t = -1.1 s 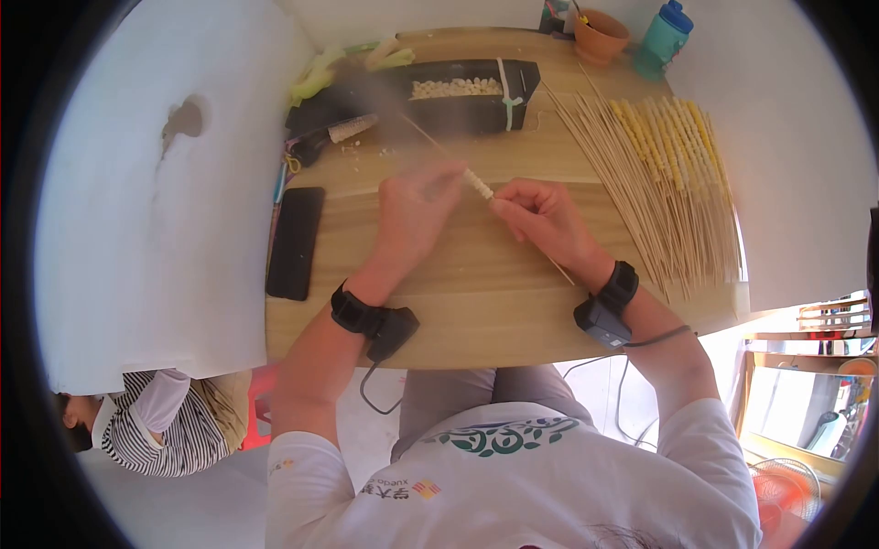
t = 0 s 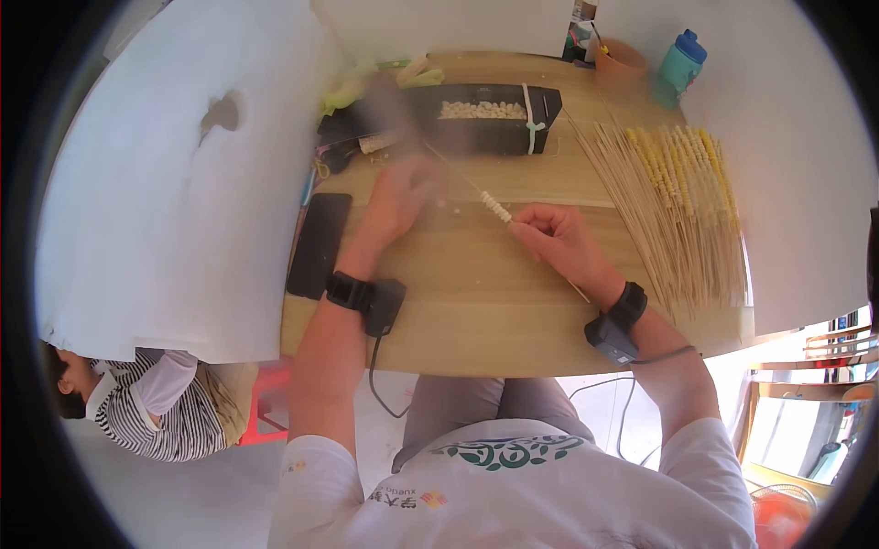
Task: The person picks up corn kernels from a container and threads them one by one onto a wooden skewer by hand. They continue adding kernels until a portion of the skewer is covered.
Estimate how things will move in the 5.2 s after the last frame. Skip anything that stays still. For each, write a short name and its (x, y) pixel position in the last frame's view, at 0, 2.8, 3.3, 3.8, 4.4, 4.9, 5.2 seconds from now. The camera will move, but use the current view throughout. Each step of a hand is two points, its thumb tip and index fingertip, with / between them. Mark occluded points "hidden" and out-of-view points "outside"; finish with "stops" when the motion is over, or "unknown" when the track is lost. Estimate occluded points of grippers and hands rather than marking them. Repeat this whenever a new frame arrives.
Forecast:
pale corn kernel: hidden (415, 155) (418, 153) (459, 169) (483, 188) stops
left hand: (435, 181)/(431, 178) (415, 159)/(414, 152) (414, 160)/(412, 152) (454, 179)/(455, 168) (473, 192)/(476, 177) (475, 186)/(481, 181) (473, 184)/(480, 178)

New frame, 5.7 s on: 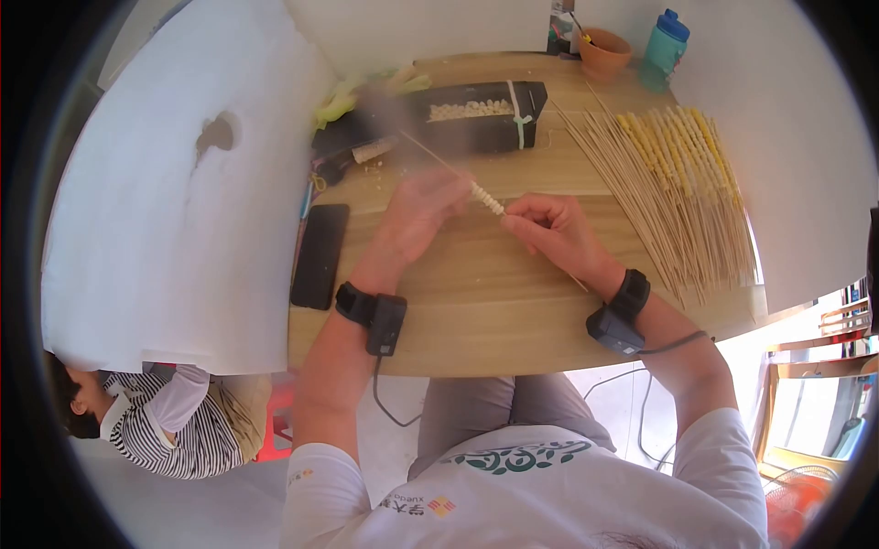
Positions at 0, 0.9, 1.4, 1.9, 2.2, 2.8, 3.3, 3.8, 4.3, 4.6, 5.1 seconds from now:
pale corn kernel: hidden hidden (395, 150) (394, 143) (398, 144) (401, 146) (402, 149) (401, 148) (396, 145) (400, 145) (464, 171)
left hand: (462, 184)/(470, 180) (431, 166)/(439, 164) (378, 148)/(384, 145) (389, 149)/(389, 137) (394, 151)/(394, 140) (396, 152)/(397, 143) (391, 151)/(392, 143) (394, 152)/(395, 144) (394, 150)/(389, 144) (398, 151)/(393, 149) (451, 181)/(451, 173)

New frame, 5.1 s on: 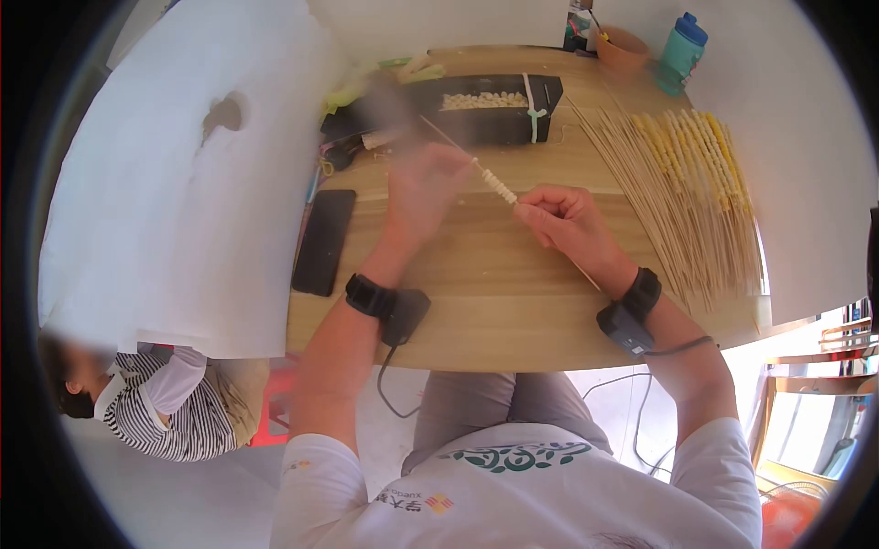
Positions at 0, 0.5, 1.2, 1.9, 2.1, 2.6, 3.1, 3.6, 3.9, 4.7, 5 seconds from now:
left hand: (462, 170)/(462, 162) (465, 173)/(467, 165) (450, 191)/(448, 186) (422, 164)/(423, 161) (425, 165)/(424, 160) (418, 178)/(416, 176) (406, 188)/(407, 187) (404, 189)/(406, 185) (403, 185)/(403, 182) (407, 177)/(407, 174) (408, 179)/(408, 170)

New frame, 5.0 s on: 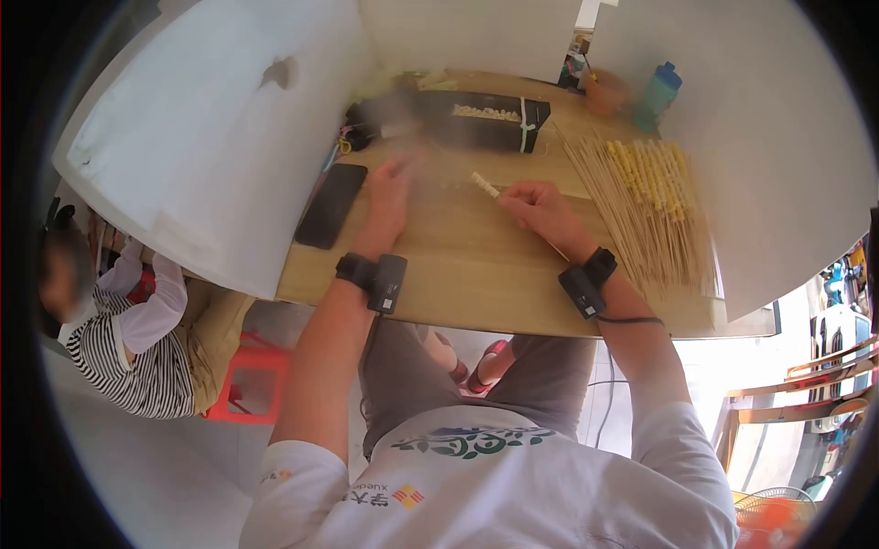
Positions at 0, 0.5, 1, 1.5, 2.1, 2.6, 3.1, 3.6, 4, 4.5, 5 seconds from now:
pale corn kernel: hidden (420, 163) (423, 162) (426, 148) (429, 134) (419, 137) stops
left hand: (418, 162)/(418, 156) (418, 164)/(419, 160) (419, 167)/(422, 162) (397, 149)/(407, 146) (423, 138)/(426, 136) (411, 139)/(415, 135) stops

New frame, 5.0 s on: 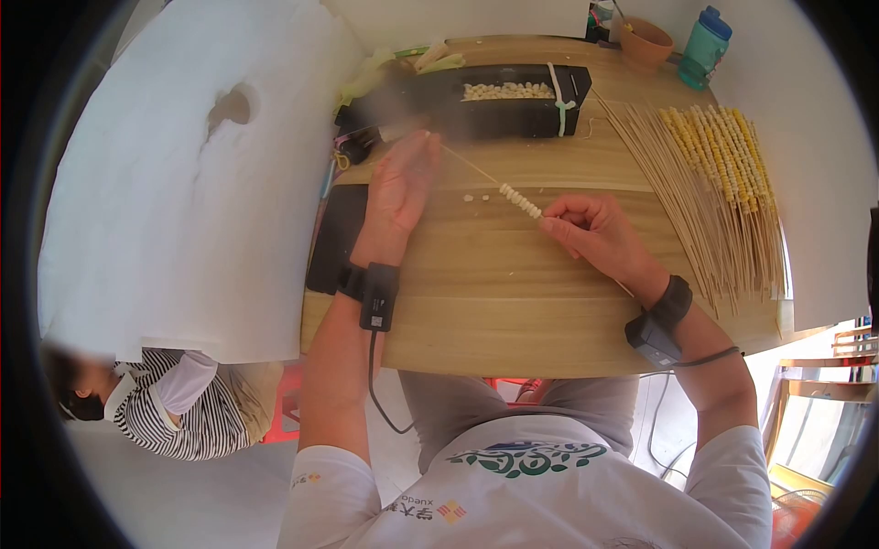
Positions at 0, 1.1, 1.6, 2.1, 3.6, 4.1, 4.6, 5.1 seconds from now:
pale corn kernel: (427, 135) (434, 136) (465, 146) (500, 176) hidden hidden hidden hidden
pale corn kernel: (467, 198) (467, 198) (467, 198) hidden hidden (431, 143) stops
left hand: (416, 139)/(420, 131) (422, 138)/(428, 133) (449, 149)/(461, 146) (488, 178)/(492, 174) (440, 165)/(442, 161) (427, 147)/(428, 139) stops

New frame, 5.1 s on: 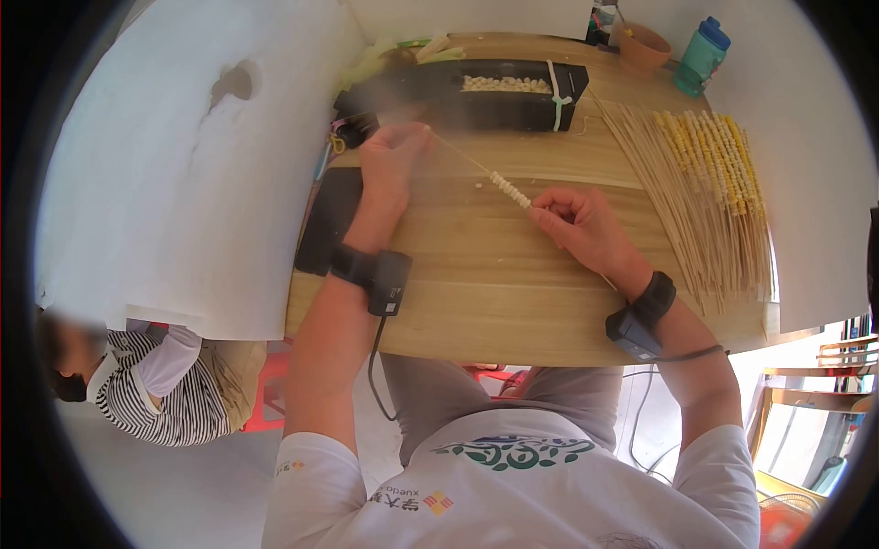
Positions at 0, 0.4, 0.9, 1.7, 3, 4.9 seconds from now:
wooden skewer with corn kernels: (526, 203) (524, 207) (527, 203) (529, 201) (538, 188) hidden
pale corn kernel: (429, 129) (429, 128) (429, 124) (436, 124) (508, 155) hidden
left hand: (423, 132)/(422, 128) (425, 132)/(423, 129) (425, 131)/(424, 125) (429, 132)/(430, 122) (461, 155)/(464, 148) unknown
right hand: (535, 214)/(540, 222) (534, 219)/(538, 224) (537, 214)/(540, 222) (539, 213)/(542, 221) (545, 197)/(545, 209) unknown

